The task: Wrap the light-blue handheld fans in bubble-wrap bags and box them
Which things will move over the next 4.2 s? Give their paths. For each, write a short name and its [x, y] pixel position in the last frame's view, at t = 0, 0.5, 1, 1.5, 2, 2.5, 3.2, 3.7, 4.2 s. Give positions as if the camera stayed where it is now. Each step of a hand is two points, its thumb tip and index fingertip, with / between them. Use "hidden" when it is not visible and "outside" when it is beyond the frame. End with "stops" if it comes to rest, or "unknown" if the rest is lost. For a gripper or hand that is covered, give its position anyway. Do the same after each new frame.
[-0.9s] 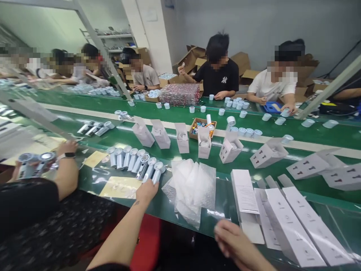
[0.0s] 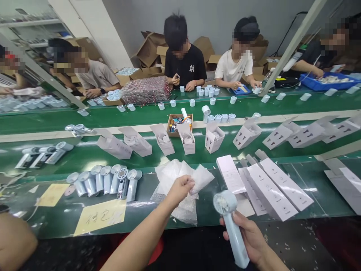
light-blue handheld fan: [232, 226] [224, 233] [234, 223] [223, 224] [224, 227] [227, 234] [227, 227] [191, 194] [186, 174]
bubble-wrap bag: [199, 179] [195, 182] [191, 184] [197, 192] [208, 200] [206, 202] [224, 221] [190, 194] [182, 172]
left hand: [193, 181]/[193, 187] [185, 170]/[185, 170] [198, 200]/[200, 200] [207, 198]/[205, 202] [213, 207]/[209, 206] [204, 210]/[206, 216] [219, 221]/[212, 208] [181, 184]/[176, 187] [175, 174]/[168, 169]
right hand: [231, 214]/[224, 210] [224, 221]/[224, 217] [233, 213]/[228, 209] [217, 215]/[210, 207] [225, 222]/[215, 213] [219, 217]/[216, 206] [235, 217]/[243, 233] [221, 205]/[228, 202] [215, 179]/[206, 174]

